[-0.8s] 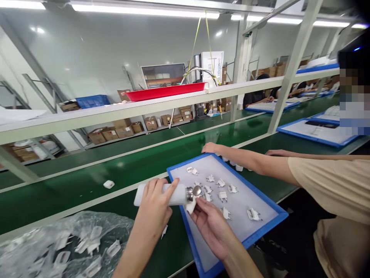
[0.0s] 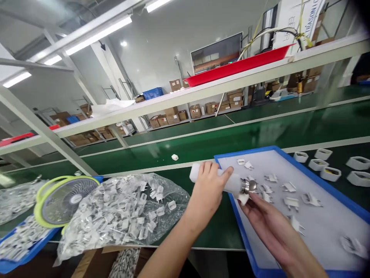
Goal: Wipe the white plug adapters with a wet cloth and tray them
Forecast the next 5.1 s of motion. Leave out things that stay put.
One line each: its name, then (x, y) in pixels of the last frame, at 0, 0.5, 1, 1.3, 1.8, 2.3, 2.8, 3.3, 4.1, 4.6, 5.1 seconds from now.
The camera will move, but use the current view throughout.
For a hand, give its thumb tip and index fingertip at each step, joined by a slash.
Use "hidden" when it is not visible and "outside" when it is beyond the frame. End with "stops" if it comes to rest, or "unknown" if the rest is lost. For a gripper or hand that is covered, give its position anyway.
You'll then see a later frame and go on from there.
white wiping cloth: (243, 198) (242, 199) (245, 200) (254, 194) (271, 187) (278, 192) (270, 214) (245, 211) (217, 209) (213, 224) (209, 214)
white dispenser bottle with metal cap: (221, 179) (218, 180) (221, 180) (228, 176) (242, 173) (206, 163) stops
white plug adapter: (211, 204) (211, 204) (211, 204) (211, 204) (211, 204) (211, 204) (211, 204) (212, 208) (208, 221) (206, 223) (204, 217)
left hand: (217, 186)/(233, 169) (211, 188)/(229, 169) (213, 186)/(233, 168) (218, 184)/(236, 166) (236, 184)/(244, 163) (211, 165)/(205, 160) (209, 167)/(194, 158) (203, 206)/(215, 206) (203, 225)/(209, 215) (198, 223)/(209, 215) (199, 223)/(212, 214)
right hand: (246, 198)/(251, 182) (248, 190)/(246, 182) (248, 191)/(250, 182) (259, 184)/(258, 179) (276, 178)/(275, 175) (291, 186)/(283, 183) (284, 205)/(282, 208) unknown

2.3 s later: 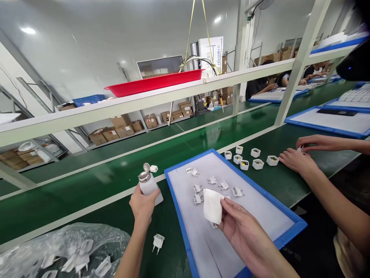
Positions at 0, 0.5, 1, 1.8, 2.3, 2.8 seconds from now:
white wiping cloth: (212, 206) (208, 236) (189, 242) (163, 250) (160, 276) (156, 260)
white plug adapter: (158, 242) (158, 242) (161, 248) (156, 271) (153, 276) (149, 269)
left hand: (157, 188)/(150, 183) (155, 192)/(137, 184) (149, 251)/(165, 241) outside/(158, 259) outside/(157, 259) outside/(160, 258)
right hand: (219, 197)/(215, 194) (217, 221)/(218, 221) unknown

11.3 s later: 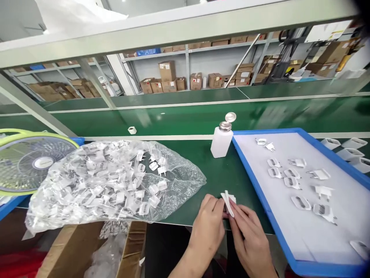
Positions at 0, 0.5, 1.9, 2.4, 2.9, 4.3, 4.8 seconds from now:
white wiping cloth: (229, 203) (231, 210) hidden hidden (281, 233) hidden hidden
white plug adapter: (224, 207) (225, 207) (271, 243) (287, 249) (303, 256) (313, 275) (295, 251)
left hand: (217, 210)/(229, 210) (217, 212)/(228, 207) (269, 246)/(271, 234) unknown
right hand: (232, 220)/(226, 202) (238, 230)/(230, 215) unknown

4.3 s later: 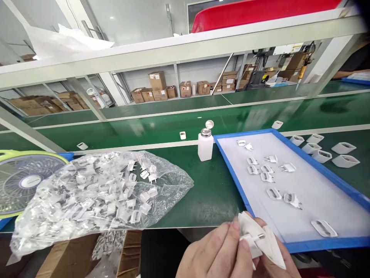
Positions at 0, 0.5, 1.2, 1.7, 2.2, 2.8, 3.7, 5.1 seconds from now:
white wiping cloth: hidden hidden (243, 211) (244, 204) (248, 201) (239, 196) (244, 201) (349, 201)
white plug adapter: (250, 243) (245, 230) (241, 218) (242, 210) (247, 209) (238, 203) (242, 206) (315, 200)

